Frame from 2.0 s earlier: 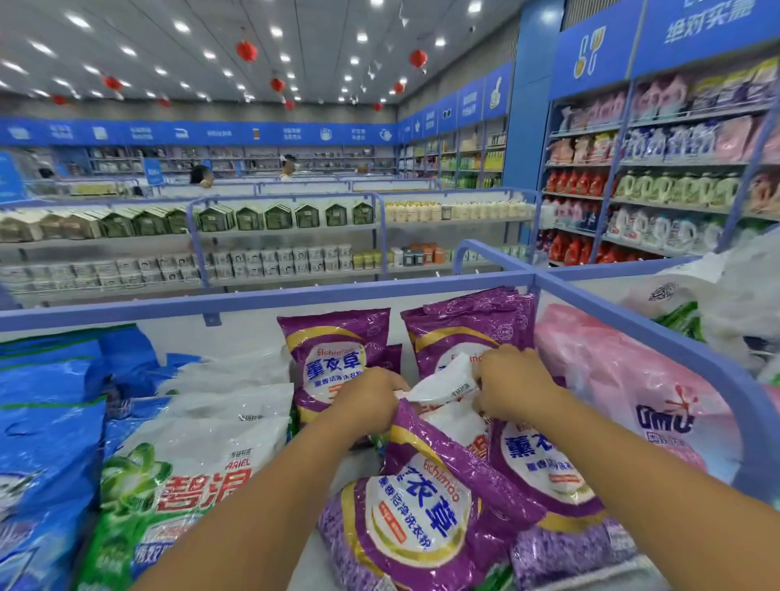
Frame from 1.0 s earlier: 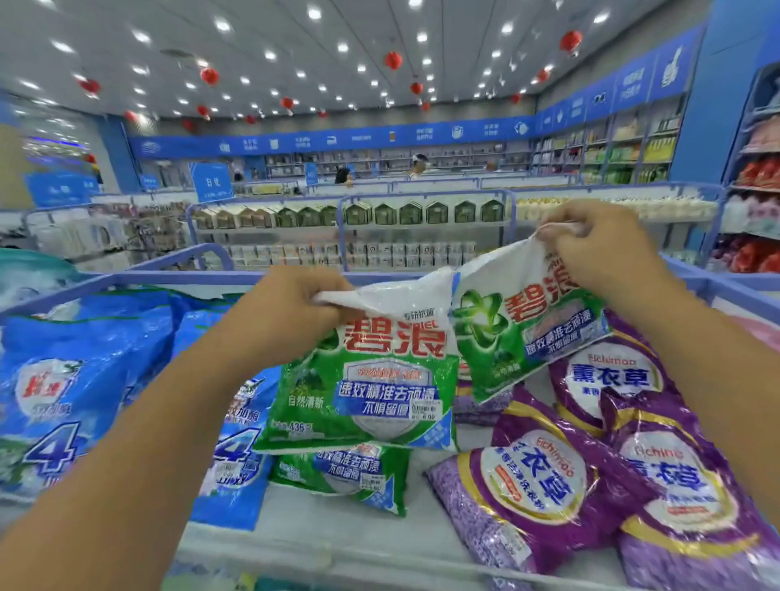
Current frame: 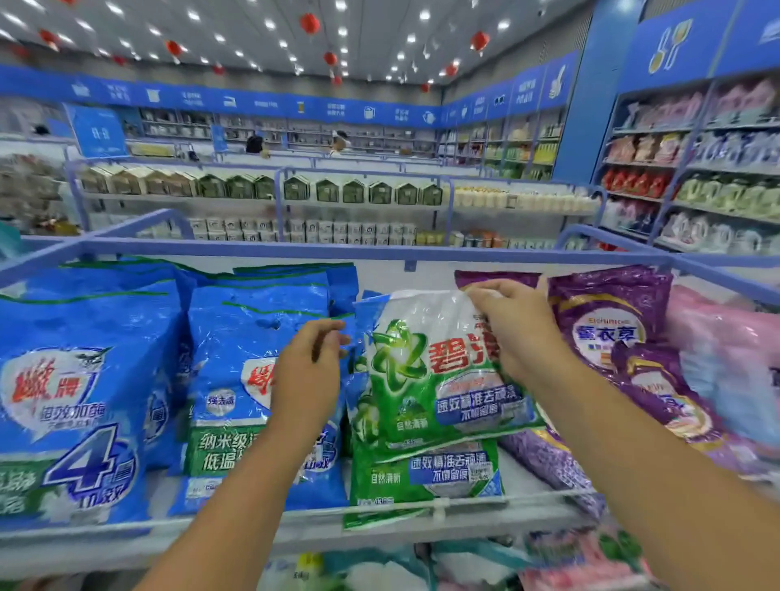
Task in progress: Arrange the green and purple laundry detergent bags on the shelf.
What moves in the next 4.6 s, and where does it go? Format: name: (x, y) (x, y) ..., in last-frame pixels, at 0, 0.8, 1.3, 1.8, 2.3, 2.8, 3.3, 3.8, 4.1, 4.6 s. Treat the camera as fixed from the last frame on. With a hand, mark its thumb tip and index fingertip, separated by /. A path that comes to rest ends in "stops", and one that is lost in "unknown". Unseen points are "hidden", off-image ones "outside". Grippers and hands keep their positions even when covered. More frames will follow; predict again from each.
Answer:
green and white Ariel detergent bag: (441, 372) (418, 394) (416, 378) (414, 366) (427, 429) (418, 429) stops
purple lavender detergent bag: (555, 451) (555, 451) (555, 451) (555, 451) (555, 451) (555, 451) (580, 426) (551, 413) (518, 338) (517, 348)
purple lavender detergent bag: (670, 402) (670, 402) (670, 402) (670, 402) (670, 402) (670, 402) (658, 407) (618, 429) (620, 374) (614, 362)
left hand: (336, 332)/(346, 325) (386, 421)/(368, 382) (390, 409)/(374, 407) (396, 403)/(352, 371) (403, 472)/(370, 406) (402, 441)/(352, 372) (601, 409)/(561, 367) (569, 368)/(560, 372) (523, 308)/(510, 312) (540, 335)/(517, 302)
right hand: (469, 296)/(463, 292) (451, 398)/(464, 377) (451, 396)/(457, 385) (442, 381)/(462, 360) (458, 461)/(469, 458) (460, 424)/(474, 437) (670, 404)/(673, 418) (642, 406)/(653, 403) (663, 341)/(657, 347) (649, 353)/(687, 330)

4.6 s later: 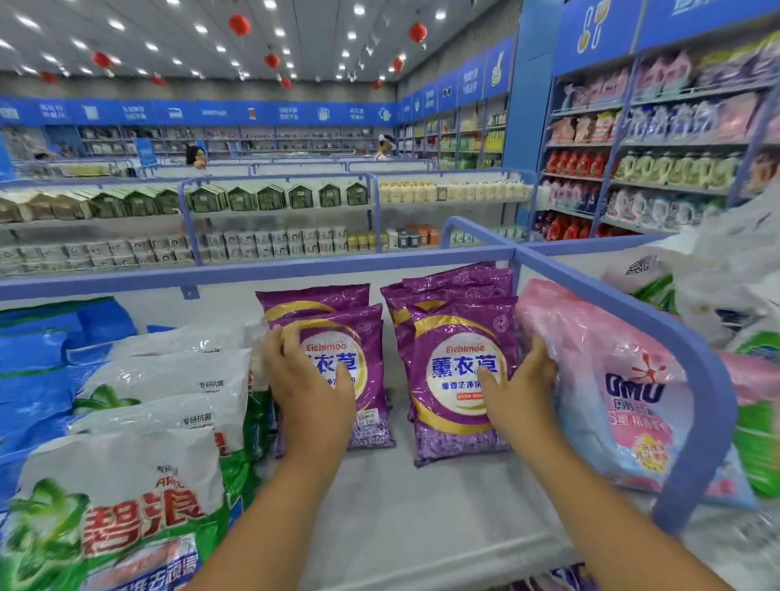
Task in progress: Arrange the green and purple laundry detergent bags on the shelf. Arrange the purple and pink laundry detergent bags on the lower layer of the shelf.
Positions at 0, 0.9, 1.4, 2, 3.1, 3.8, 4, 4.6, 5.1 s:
purple lavender detergent bag: hidden hidden hidden hidden (662, 579) (606, 561) (594, 556) outside outside
purple lavender detergent bag: hidden hidden (637, 526) (637, 526) (637, 526) (626, 517) (623, 519) (693, 573) outside
left hand: (342, 363)/(304, 326) (383, 453)/(365, 422) (462, 567)/(396, 481) outside outside (612, 587)/outside (598, 576)/(605, 584) outside outside
right hand: (481, 369)/(525, 336) (451, 436)/(472, 373) (485, 533)/(489, 456) outside outside/(711, 562) (653, 547)/(661, 529) (642, 536)/(653, 529) outside/(691, 565) outside

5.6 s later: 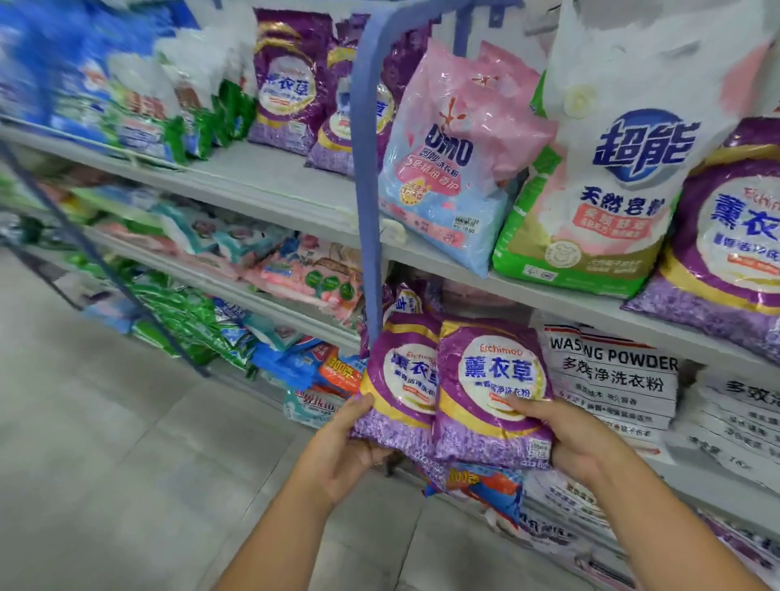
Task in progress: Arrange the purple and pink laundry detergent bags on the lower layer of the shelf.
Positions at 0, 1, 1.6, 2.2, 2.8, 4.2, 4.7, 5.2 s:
purple lavender detergent bag: (406, 388) (109, 258) (192, 89) (259, 97) (257, 97) (261, 89) stops
purple lavender detergent bag: (494, 390) (238, 296) (300, 115) (340, 127) (326, 121) (334, 109) stops
purple lavender detergent bag: (405, 302) (405, 302) (405, 302) (405, 302) (405, 302) (405, 302) (396, 320) (333, 293)
left hand: (377, 401)/(390, 394) (53, 280)/(101, 272) (142, 97)/(174, 97) (260, 143)/(266, 99) (258, 145)/(266, 112) (341, 337)/(341, 333) (356, 333)/(362, 336) (298, 269)/(300, 274)
right hand: (501, 406)/(493, 401) (220, 309)/(259, 293) (300, 125)/(307, 117) (339, 134)/(372, 128) (319, 160)/(367, 134) (378, 360)/(411, 336) (395, 365)/(418, 332) (413, 367)/(431, 333)

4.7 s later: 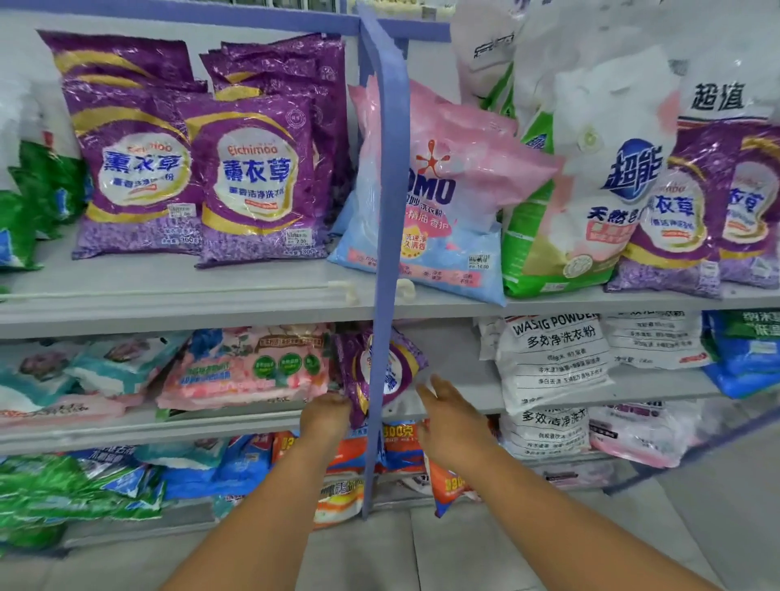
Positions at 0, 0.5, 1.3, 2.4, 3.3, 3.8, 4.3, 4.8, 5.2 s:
purple lavender detergent bag: (375, 369) (338, 379) (281, 256) (280, 203) stops
purple lavender detergent bag: (674, 213) (674, 213) (700, 200) outside (174, 102) (141, 160) (124, 191) (86, 89) (86, 89)
purple lavender detergent bag: (750, 201) (750, 201) (750, 201) hidden (747, 204) (733, 203) (687, 214) (566, 12) (170, 124)
left hand: (345, 404)/(352, 403) (294, 372)/(300, 377) (218, 123)/(240, 124) (273, 146)/(252, 129) (166, 146)/(118, 90) unknown
right hand: (418, 419)/(419, 375) (438, 412)/(432, 369) (641, 235)/(652, 234) outside (670, 218)/(732, 213) (700, 221)/(775, 237) (702, 228)/(713, 227) (601, 66)/(611, 72) (362, 150)/(350, 102)

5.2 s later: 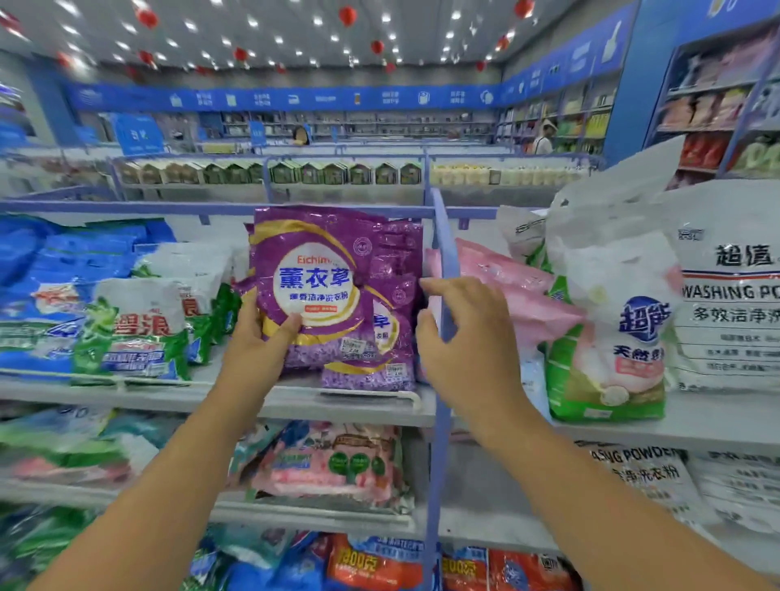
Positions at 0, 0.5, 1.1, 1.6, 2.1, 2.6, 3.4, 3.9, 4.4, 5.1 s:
purple lavender detergent bag: (380, 335) (380, 335) (380, 335) (359, 332) (352, 322) stops
purple lavender detergent bag: (314, 286) (291, 326) (272, 317) (276, 315) (269, 315) stops
teal White Cat detergent pouch: hidden (236, 440) (236, 440) (236, 440) (236, 440) (236, 440) (236, 440) (236, 440) (236, 441) (203, 476)
left hand: (299, 314)/(281, 291) (277, 323)/(252, 321) (261, 310)/(227, 278) (297, 349)/(271, 292) (274, 359)/(271, 329) (257, 545)/(250, 479) (239, 582)/(234, 518) (219, 471)/(208, 423) (218, 473)/(220, 434) (197, 461)/(214, 471)
right hand: (425, 312)/(420, 285) (331, 343)/(344, 323) (285, 317)/(307, 310) (324, 362)/(378, 309) (332, 361)/(360, 321) (316, 541)/(342, 474) (301, 582)/(338, 519) (246, 470)/(277, 451) (226, 426)/(244, 439) (220, 483)/(235, 474)

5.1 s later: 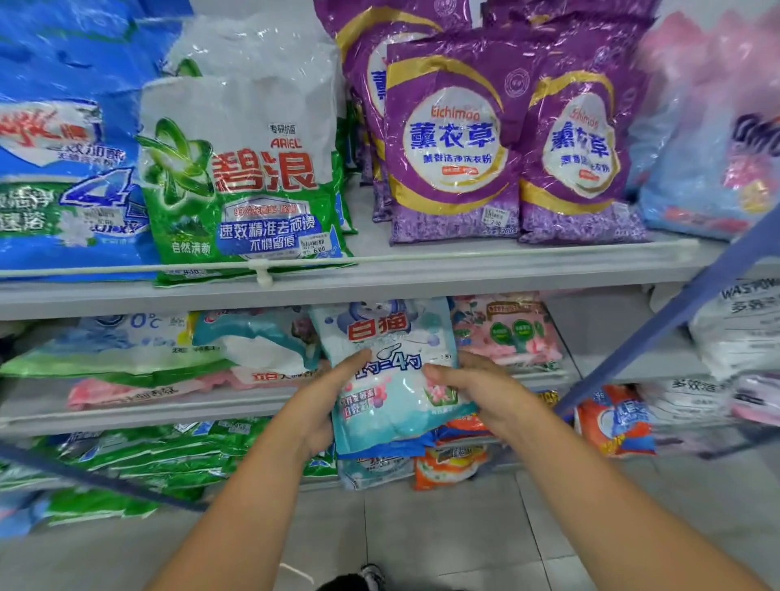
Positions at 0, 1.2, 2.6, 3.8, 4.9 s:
teal White Cat detergent pouch: (390, 372) (105, 377) outside outside outside
teal White Cat detergent pouch: (258, 339) (269, 341) (126, 487) hidden hidden
left hand: (377, 357)/(378, 362) (83, 357)/(100, 362) outside unknown
right hand: (421, 376)/(423, 363) (281, 308)/(299, 319) (158, 579)/(212, 483) outside outside

